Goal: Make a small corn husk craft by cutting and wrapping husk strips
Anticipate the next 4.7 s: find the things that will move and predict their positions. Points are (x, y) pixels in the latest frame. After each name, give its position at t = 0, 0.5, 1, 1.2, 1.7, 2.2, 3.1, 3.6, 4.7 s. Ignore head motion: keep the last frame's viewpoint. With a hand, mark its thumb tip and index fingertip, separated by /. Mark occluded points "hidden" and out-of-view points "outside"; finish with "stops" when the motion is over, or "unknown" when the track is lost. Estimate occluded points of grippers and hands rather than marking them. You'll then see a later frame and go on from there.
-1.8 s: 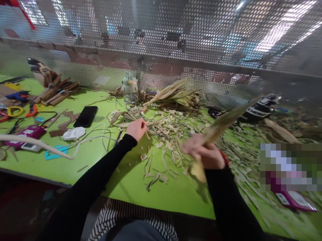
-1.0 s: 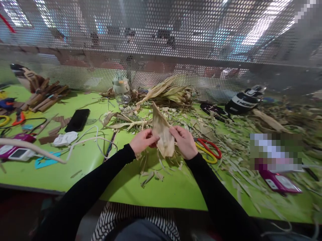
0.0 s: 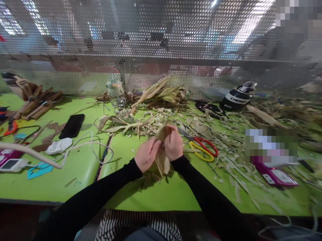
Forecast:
pale dried corn husk: (163, 151) (151, 137) (150, 134) (152, 139) (152, 142) (154, 146) (149, 141) (153, 138) (151, 141)
left hand: (160, 141)/(162, 144) (148, 126)/(150, 132) (151, 132)/(149, 134) (151, 139)/(150, 140) (151, 139)/(149, 141) (152, 139)/(151, 140) (147, 132)/(147, 134) (152, 138)/(152, 143) (151, 135)/(150, 138)
right hand: (164, 130)/(164, 130) (147, 142)/(151, 144) (152, 138)/(153, 140) (154, 136)/(155, 139) (153, 138)/(159, 142) (153, 139)/(154, 141) unknown

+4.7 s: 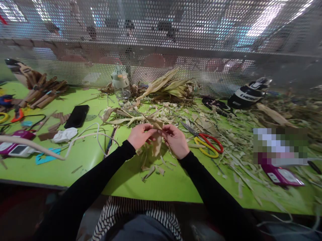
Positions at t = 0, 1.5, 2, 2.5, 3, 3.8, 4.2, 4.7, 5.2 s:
pale dried corn husk: (157, 135) (157, 133) (158, 130) (157, 128) (158, 129) (156, 132) (158, 130) (156, 130) (158, 138)
left hand: (157, 129)/(156, 132) (156, 133)/(155, 134) (158, 132)/(154, 131) (158, 132)/(156, 129) (157, 131)/(155, 130) (158, 136)/(160, 134) (157, 134)/(158, 133) (156, 133)/(154, 134) (160, 136)/(155, 134)
right hand: (158, 131)/(161, 131) (159, 134)/(161, 137) (160, 132)/(162, 137) (159, 132)/(161, 136) (159, 130)/(157, 134) (160, 136)/(163, 142) (159, 134)/(162, 141) (159, 132)/(159, 136) (176, 133)/(172, 131)

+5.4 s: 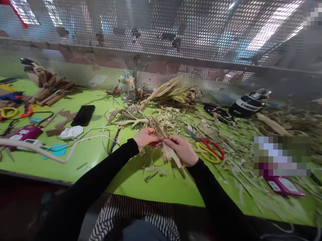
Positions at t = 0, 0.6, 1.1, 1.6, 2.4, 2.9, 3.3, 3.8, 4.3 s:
pale dried corn husk: (165, 142) (164, 142) (164, 146) (162, 133) (163, 134) (158, 135) (169, 140) (163, 132) (169, 132)
left hand: (166, 139)/(160, 137) (160, 137)/(159, 137) (162, 137)/(162, 140) (157, 128)/(157, 128) (159, 131)/(162, 131) (153, 121)/(157, 124) (168, 139)/(173, 133) (165, 128)/(166, 134) (169, 133)/(167, 141)
right hand: (161, 139)/(165, 144) (161, 139)/(164, 146) (162, 140)/(163, 145) (165, 139)/(167, 145) (165, 139)/(164, 145) (164, 144)/(162, 149) (165, 144)/(167, 149) (186, 114)/(187, 112) (178, 127)/(174, 129)

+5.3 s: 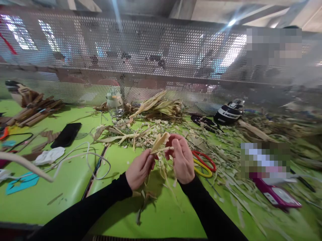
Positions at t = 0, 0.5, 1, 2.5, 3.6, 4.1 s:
pale dried corn husk: (156, 149) (155, 150) (155, 152) (142, 152) (142, 157) (145, 155)
scissors with red and yellow handles: (200, 163) (200, 163) (200, 163) (200, 163) (192, 158) (203, 147)
left hand: (153, 154)/(156, 161) (155, 154)/(158, 161) (155, 156)/(156, 163) (143, 143)/(146, 148) (150, 148)/(148, 154) (151, 151)/(150, 157)
right hand: (175, 138)/(168, 137) (161, 143)/(163, 142) (160, 144)/(165, 144) (141, 168)/(144, 177) (194, 163)/(196, 159) (203, 145)/(197, 153)

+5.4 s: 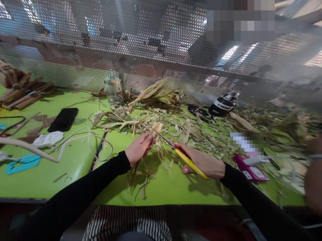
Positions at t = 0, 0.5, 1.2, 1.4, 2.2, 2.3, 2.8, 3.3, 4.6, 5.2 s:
pale dried corn husk: (150, 139) (150, 143) (148, 144) (147, 147) (147, 150) (147, 150) (145, 146) (150, 146) (149, 147) (143, 140)
scissors with red and yellow handles: (180, 153) (183, 155) (183, 156) (178, 152) (163, 150) (163, 152) (174, 152) (182, 156) (184, 156) (197, 147)
left hand: (155, 134)/(154, 142) (157, 139)/(155, 147) (156, 135)/(155, 143) (152, 133)/(153, 139) (151, 131)/(151, 139) (152, 131)/(152, 139) (151, 129)/(151, 137) (159, 139)/(158, 148) (160, 140)/(157, 149) (141, 122)/(144, 128)
right hand: (177, 170)/(171, 148) (176, 166)/(182, 159) (177, 165)/(176, 151) (170, 160)/(173, 146) (157, 154)/(162, 147) (157, 154)/(161, 149) (167, 157)/(168, 153) (177, 167)/(176, 147) (180, 157)/(183, 153) (149, 139)/(146, 141)

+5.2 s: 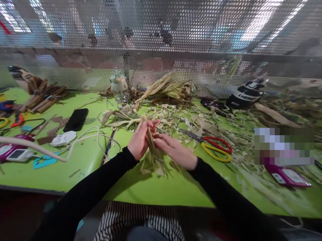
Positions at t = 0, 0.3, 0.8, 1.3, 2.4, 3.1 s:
pale dried corn husk: (150, 139) (149, 129) (152, 130) (157, 138) (166, 125) (165, 127)
left hand: (147, 121)/(151, 127) (143, 119)/(147, 121) (145, 122)/(147, 122) (163, 140)/(162, 143) (164, 131)/(163, 138) (165, 133)/(164, 139)
right hand: (157, 138)/(154, 140) (153, 133)/(153, 141) (158, 135)/(163, 143) (159, 136)/(162, 139) (169, 123)/(171, 125) (169, 124)/(170, 125)

